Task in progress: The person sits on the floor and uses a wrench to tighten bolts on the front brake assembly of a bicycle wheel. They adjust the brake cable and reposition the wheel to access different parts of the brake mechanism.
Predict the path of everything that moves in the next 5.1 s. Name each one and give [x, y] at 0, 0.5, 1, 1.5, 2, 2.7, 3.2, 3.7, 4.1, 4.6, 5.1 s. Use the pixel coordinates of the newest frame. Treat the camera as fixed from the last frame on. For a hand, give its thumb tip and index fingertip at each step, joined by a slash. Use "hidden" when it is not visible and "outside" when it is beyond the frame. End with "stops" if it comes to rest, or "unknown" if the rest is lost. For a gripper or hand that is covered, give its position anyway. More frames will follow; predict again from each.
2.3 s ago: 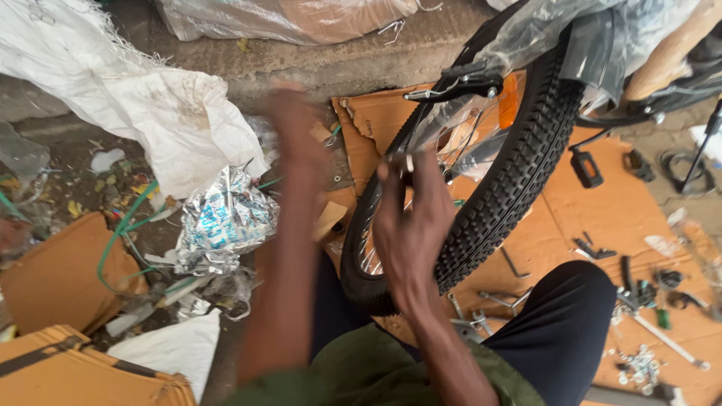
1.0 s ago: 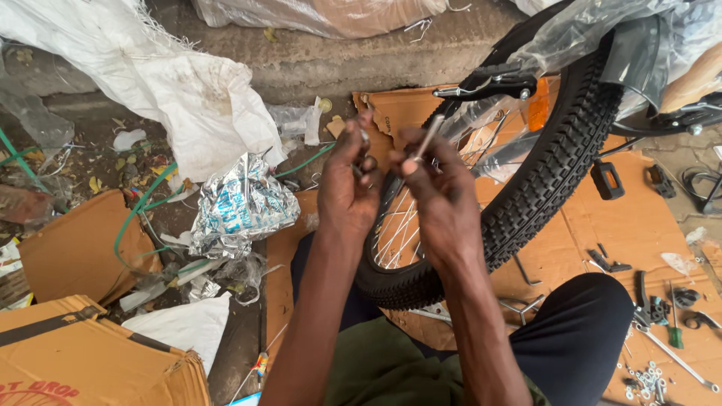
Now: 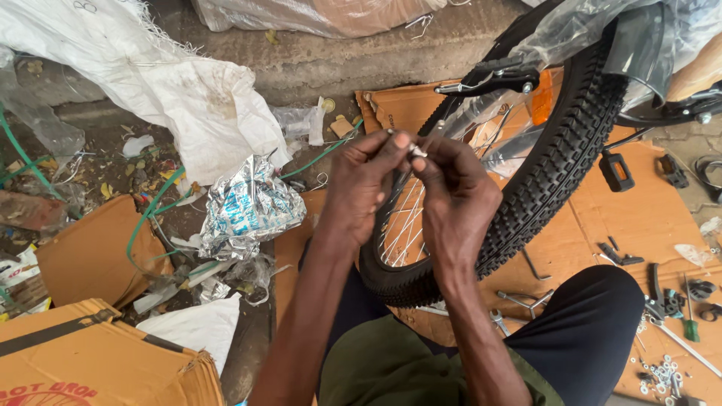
metal socket wrench with sliding bar handle: [413, 149] [440, 120] [444, 124] [497, 110] [504, 111] [498, 118] [473, 134] [480, 115] [508, 88] [503, 96] [494, 95]
left hand: [404, 139]/[414, 142] [390, 141]/[392, 136] [408, 134]/[412, 128] [498, 105]/[504, 104] [480, 113]/[502, 98] [479, 120]/[495, 108] [448, 140]/[446, 144] [450, 113]/[451, 113] [540, 65]/[548, 43] [509, 70]/[506, 61] [490, 71]/[487, 61]
right hand: [421, 159]/[426, 142] [453, 116]/[458, 112] [458, 117]/[483, 102] [489, 117]/[497, 110] [496, 117]/[504, 106] [492, 125]/[503, 115] [495, 132]/[505, 126] [499, 120]/[506, 115] [498, 116]/[496, 106] [499, 126]/[499, 106] [502, 124]/[498, 110]

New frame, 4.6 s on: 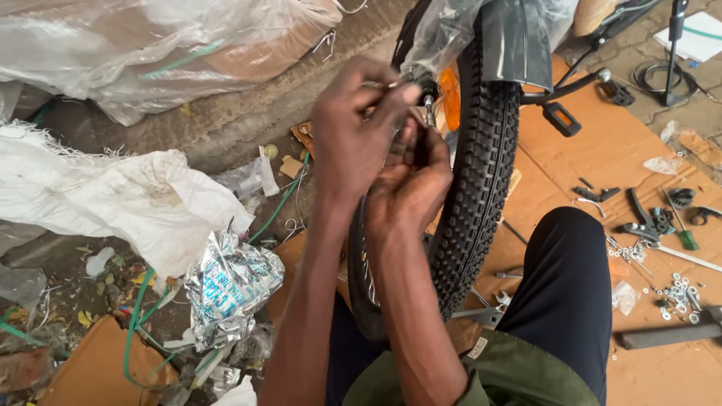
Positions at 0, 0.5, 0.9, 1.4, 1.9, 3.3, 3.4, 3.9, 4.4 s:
metal socket wrench with sliding bar handle: [420, 111] [410, 112] [407, 138] [405, 136] [418, 126] [421, 128] [420, 126] [422, 126] [418, 116]
left hand: [411, 88]/[405, 81] [395, 92]/[390, 82] [370, 138]/[374, 157] [369, 135]/[374, 156] [381, 148]/[390, 165] [382, 139]/[393, 156] [382, 138]/[391, 157] [386, 143]/[394, 156] [380, 145]/[393, 156]
right hand: [431, 136]/[422, 117] [431, 137]/[422, 124] [425, 135]/[413, 139] [417, 137]/[420, 135] [420, 128]/[422, 125] [419, 133]/[407, 137] [418, 131]/[408, 135] [416, 127]/[414, 132] [422, 123]/[415, 124]

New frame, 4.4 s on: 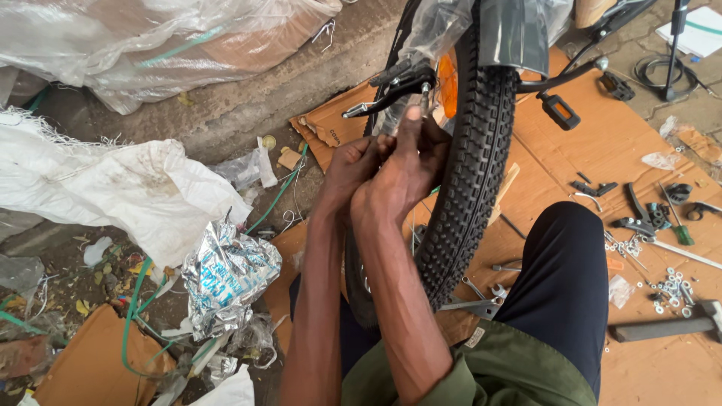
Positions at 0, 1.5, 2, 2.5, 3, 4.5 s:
metal socket wrench with sliding bar handle: [424, 111] [426, 126] [429, 108] [432, 108] [428, 110] [409, 123]
left hand: [384, 138]/[397, 150] [375, 141]/[389, 155] [375, 132]/[388, 145] [395, 132]/[405, 141] [381, 136]/[393, 150] [365, 122]/[376, 139]

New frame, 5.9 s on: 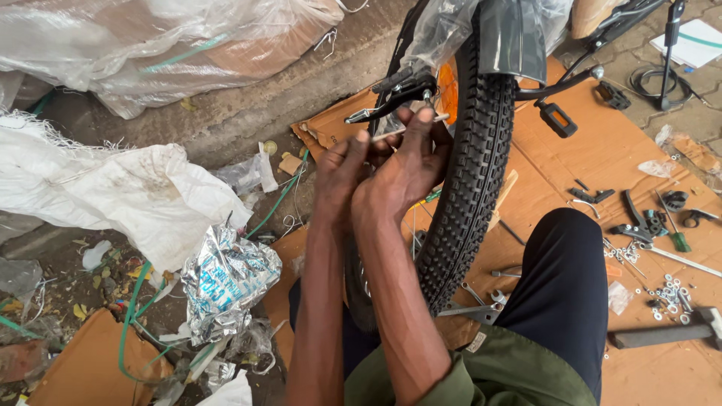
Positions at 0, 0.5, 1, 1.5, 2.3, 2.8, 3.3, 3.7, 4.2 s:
metal socket wrench with sliding bar handle: [406, 129] [473, 61] [403, 126] [407, 135] [424, 116] [404, 104] [411, 95] [423, 109] [424, 112]
left hand: [363, 139]/[378, 149] [486, 77]/[466, 91] [376, 125]/[375, 125] [376, 149]/[382, 137] [388, 161]/[396, 158] [374, 83]/[378, 88] [390, 71]/[383, 82] [382, 151]/[391, 167] [380, 149]/[389, 172]
right hand: [428, 117]/[418, 118] [435, 101]/[425, 88] [428, 130]/[407, 121] [426, 118]/[403, 124] [413, 110]/[430, 100] [444, 104]/[419, 95] [450, 115]/[429, 98] [422, 125]/[410, 117] [421, 123]/[421, 114]

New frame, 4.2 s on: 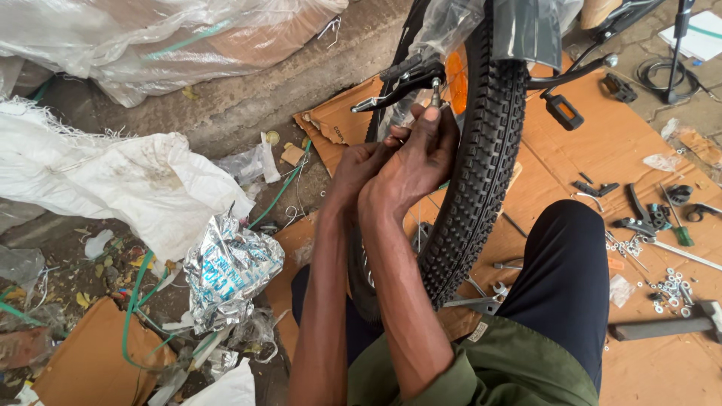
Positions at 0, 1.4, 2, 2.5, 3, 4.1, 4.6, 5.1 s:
metal socket wrench with sliding bar handle: [434, 103] [475, 67] [426, 100] [439, 109] [436, 104] [458, 70] [450, 75] [454, 130]
left hand: [388, 141]/[396, 165] [313, 55]/[327, 78] [411, 70]/[411, 71] [396, 133]/[406, 144] [406, 143]/[420, 142] [464, 66]/[462, 46] [485, 58]/[474, 54] [390, 155]/[397, 162]
right hand: [433, 115]/[432, 105] [461, 85]/[473, 58] [462, 113]/[437, 93] [442, 110]/[413, 128] [438, 110]/[429, 103] [451, 90]/[456, 80] [450, 100]/[456, 87] [457, 139]/[430, 138]

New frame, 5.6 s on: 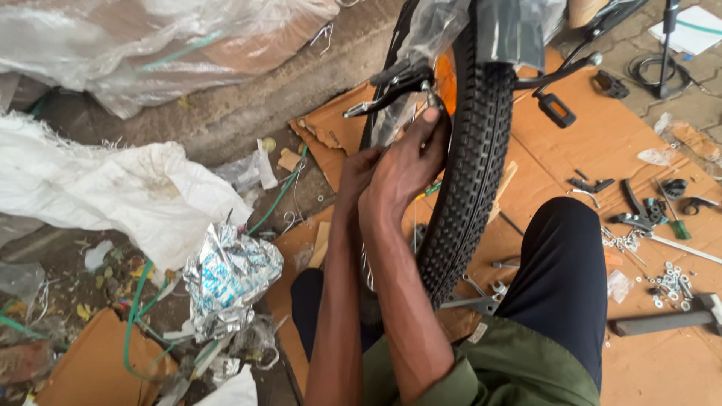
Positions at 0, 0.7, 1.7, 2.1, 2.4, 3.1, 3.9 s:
metal socket wrench with sliding bar handle: [432, 105] [427, 104] [427, 113] [427, 107] [426, 104] [445, 68] [429, 101]
left hand: [397, 152]/[403, 161] [397, 142]/[402, 153] [388, 124]/[385, 127] [391, 131]/[395, 143] [392, 137]/[402, 148] [353, 80]/[355, 93] [389, 168]/[397, 156]
right hand: [434, 111]/[432, 108] [423, 112]/[410, 107] [431, 121]/[408, 127] [429, 118]/[407, 118] [419, 106]/[433, 93] [454, 98]/[462, 67] [427, 108]/[406, 117]

